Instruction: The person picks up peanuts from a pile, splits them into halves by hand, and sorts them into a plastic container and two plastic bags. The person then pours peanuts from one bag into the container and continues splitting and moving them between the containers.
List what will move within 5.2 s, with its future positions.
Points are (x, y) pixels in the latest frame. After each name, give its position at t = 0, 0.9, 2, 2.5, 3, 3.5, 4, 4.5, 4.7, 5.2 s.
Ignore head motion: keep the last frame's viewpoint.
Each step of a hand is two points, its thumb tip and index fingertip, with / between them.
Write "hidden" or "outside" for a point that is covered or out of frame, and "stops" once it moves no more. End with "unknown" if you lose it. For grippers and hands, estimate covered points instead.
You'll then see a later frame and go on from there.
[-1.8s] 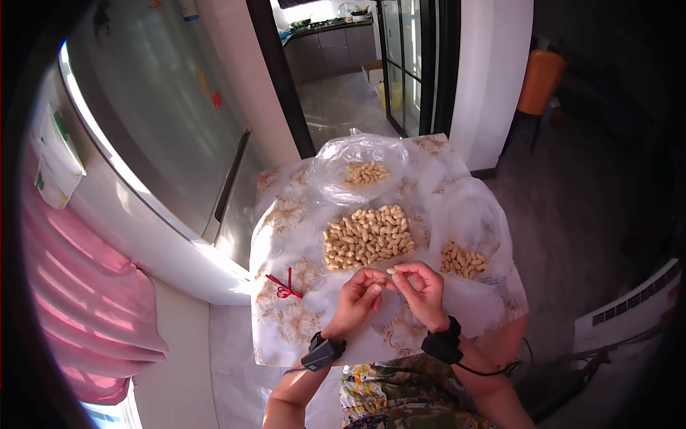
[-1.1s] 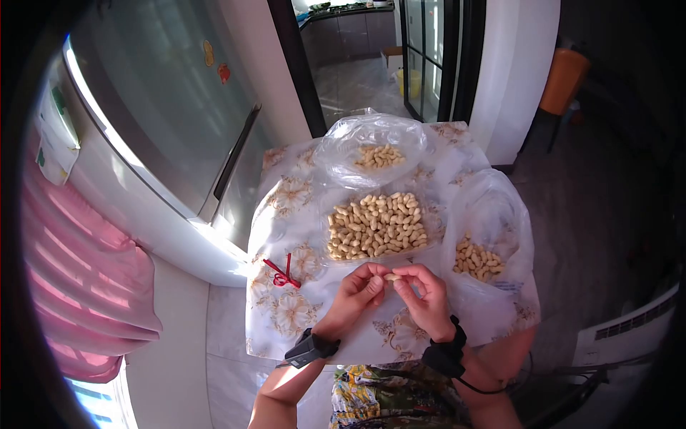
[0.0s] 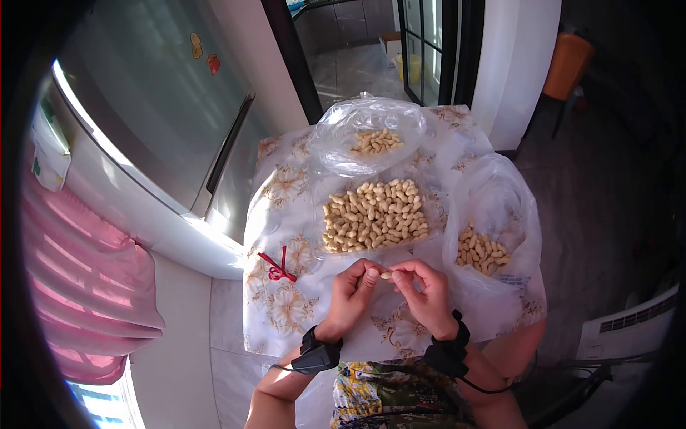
clear plastic bag of peanuts: (370, 136) (370, 136) (370, 136) (370, 136) (370, 136) (370, 136) (370, 136) (360, 131) (361, 132) (324, 128)
peanut in shell: (387, 276) (388, 276) (391, 274) (389, 275) (404, 265) (418, 165) hidden hidden hidden hidden
left hand: (377, 269)/(384, 273) (376, 270)/(386, 274) (379, 271)/(382, 271) (387, 279)/(383, 274) (381, 272)/(379, 274) (331, 254)/(338, 260) (297, 245)/(296, 245) (314, 246)/(303, 237) (315, 246)/(306, 235) (322, 247)/(313, 235)
right hand: (394, 274)/(393, 270) (395, 273)/(394, 269) (395, 275)/(394, 265) (395, 277)/(397, 271) (408, 270)/(413, 257) (426, 171)/(428, 161) (464, 218)/(466, 195) (354, 182)/(364, 147) (360, 160)/(369, 150) (332, 108)/(333, 105)

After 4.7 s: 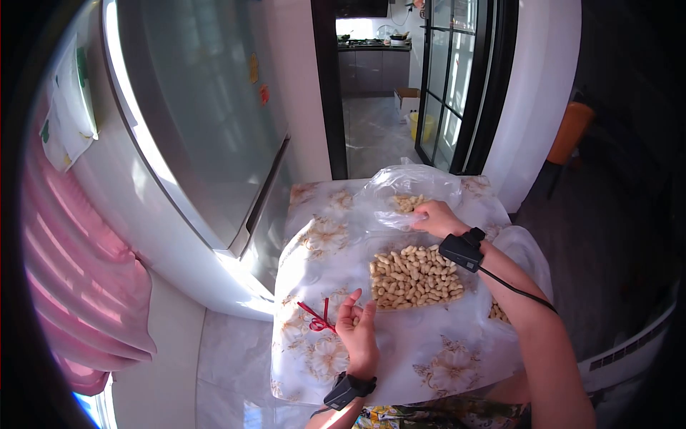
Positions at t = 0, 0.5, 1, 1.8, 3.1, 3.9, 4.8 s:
clear plastic bag of peanuts: (407, 198) (382, 192) (371, 201) (425, 304) (412, 344) (382, 319) (373, 318)
clear plastic box of peanuts: (415, 277) (415, 277) (415, 277) (415, 277) (415, 277) (415, 277) (432, 244)
left hand: (372, 302)/(360, 292) (378, 304)/(367, 292) (401, 307)/(381, 293) (387, 316)/(392, 311) (396, 368)/(370, 343) (333, 330)/(327, 323) (332, 328)/(317, 318)
right hand: (409, 226)/(414, 216) (401, 178)/(400, 175) (395, 178)/(394, 169) (484, 297)/(485, 280) (433, 360)/(422, 350) (422, 344)/(415, 341) (447, 295)/(451, 281)

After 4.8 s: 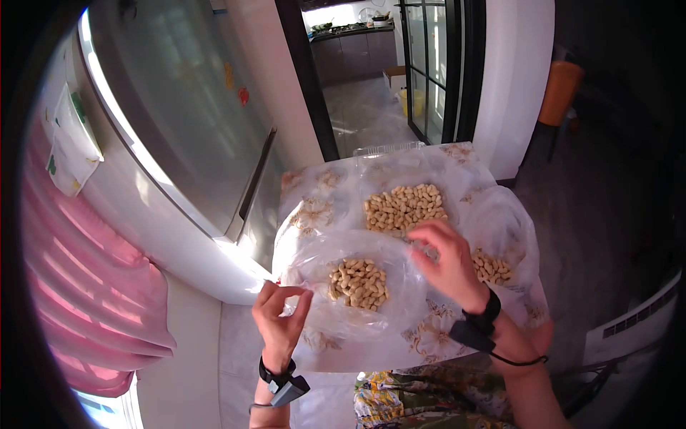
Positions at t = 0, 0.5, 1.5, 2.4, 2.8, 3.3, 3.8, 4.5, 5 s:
clear plastic bag of peanuts: (354, 283) (348, 283) (326, 274) (328, 275) (335, 275) (328, 275) stops
whitish plastic bag with fewer peanuts: (499, 245) (499, 245) (499, 245) (478, 247) (493, 243) stops
clear plastic box of peanuts: (404, 209) (407, 210) (407, 210) (407, 210) (407, 210) (407, 210) (406, 213) (407, 223) (407, 223)
left hand: (308, 291)/(294, 282) (331, 243)/(329, 235) (300, 287)/(303, 289) (385, 318)/(370, 308) (397, 304)/(395, 295) (433, 301)/(430, 298) (435, 304)/(434, 301) (419, 286)/(430, 287) (399, 272)/(400, 269)
right hand: (410, 254)/(413, 240) (373, 365)/(348, 340) (378, 286)/(368, 254) (455, 297)/(446, 282) (488, 291)/(479, 272) (425, 275)/(419, 248) (410, 254)/(409, 231) (416, 264)/(414, 255) (410, 273)/(407, 259)

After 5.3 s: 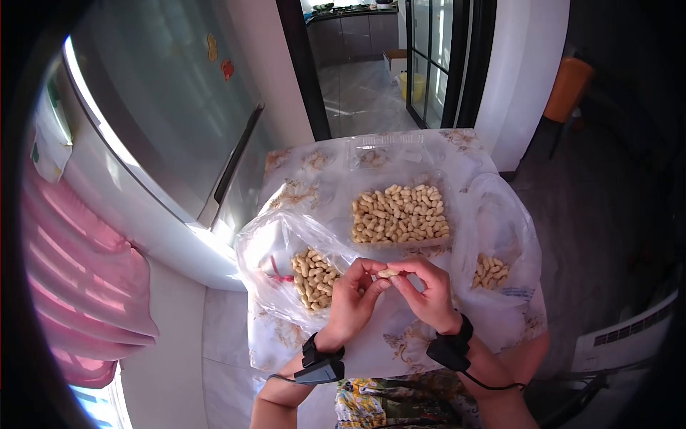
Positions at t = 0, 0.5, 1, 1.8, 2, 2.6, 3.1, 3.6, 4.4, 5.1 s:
peanut in shell: (387, 273) (390, 269) (371, 302) (392, 272) (383, 278) hidden hidden hidden hidden hidden
handful of peanuts: hidden hidden hidden hidden hidden hidden hidden hidden (375, 219) (390, 219)
left hand: (386, 279)/(381, 269) (396, 288)/(380, 265) (365, 320)/(392, 280) (384, 317)/(364, 267) (414, 346)/(401, 333) (406, 351)/(413, 343) (406, 359)/(419, 350) (412, 357)/(418, 345) (415, 346)/(418, 337) (418, 325)/(422, 317)
right hand: (394, 278)/(392, 265) (396, 273)/(401, 265) (375, 287)/(369, 267) (390, 279)/(393, 269) (385, 283)/(387, 272) (358, 275)/(350, 263) (345, 318)/(341, 302) (364, 227)/(371, 214) (368, 228)/(375, 214) (370, 216)/(380, 212)

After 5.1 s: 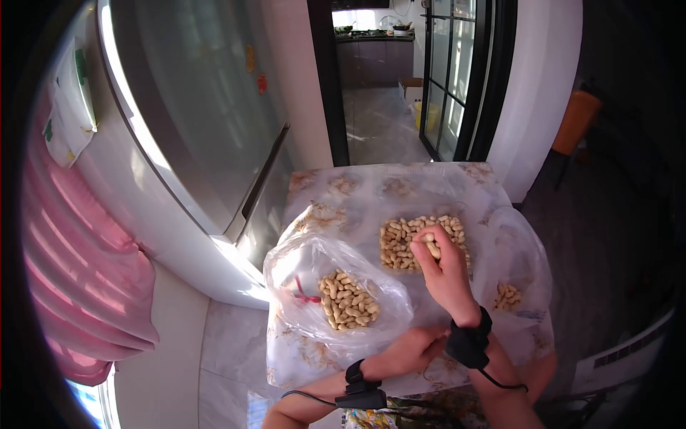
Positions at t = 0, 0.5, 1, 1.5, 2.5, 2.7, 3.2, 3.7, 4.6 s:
handful of peanuts: (431, 247) (419, 320) (415, 323) (418, 317) (414, 324) (420, 331) (423, 338) (422, 331) (420, 320)
left hand: (442, 344)/(446, 337) (401, 293)/(438, 295) (403, 302)/(431, 302) (399, 294)/(430, 295) (398, 295)/(430, 299) (410, 304)/(431, 310) (422, 315)/(438, 323) (420, 309)/(435, 314) (397, 291)/(426, 293)
right hand: (414, 243)/(421, 239) (404, 319)/(411, 307) (401, 325)/(411, 310) (436, 301)/(436, 296) (420, 314)/(421, 306) (420, 311)/(427, 301) (404, 300)/(400, 290) (411, 299)/(404, 288) (408, 319)/(410, 308)

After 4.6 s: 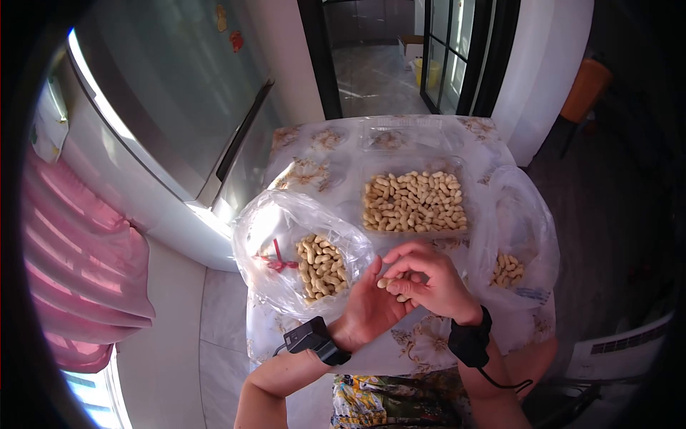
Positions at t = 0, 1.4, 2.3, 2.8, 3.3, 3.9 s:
peanut in shell: hidden hidden (406, 273) (405, 263) (411, 254) (413, 251)
left hand: (379, 258)/(412, 262) (389, 268)/(411, 271) (390, 265)/(407, 274) (394, 269)/(410, 273) (388, 264)/(413, 269) (388, 265)/(415, 270)
right hand: (389, 292)/(391, 280) (400, 291)/(400, 282) (414, 266)/(406, 264) (416, 265)/(406, 245) (417, 255)/(414, 245) (418, 253)/(417, 242)

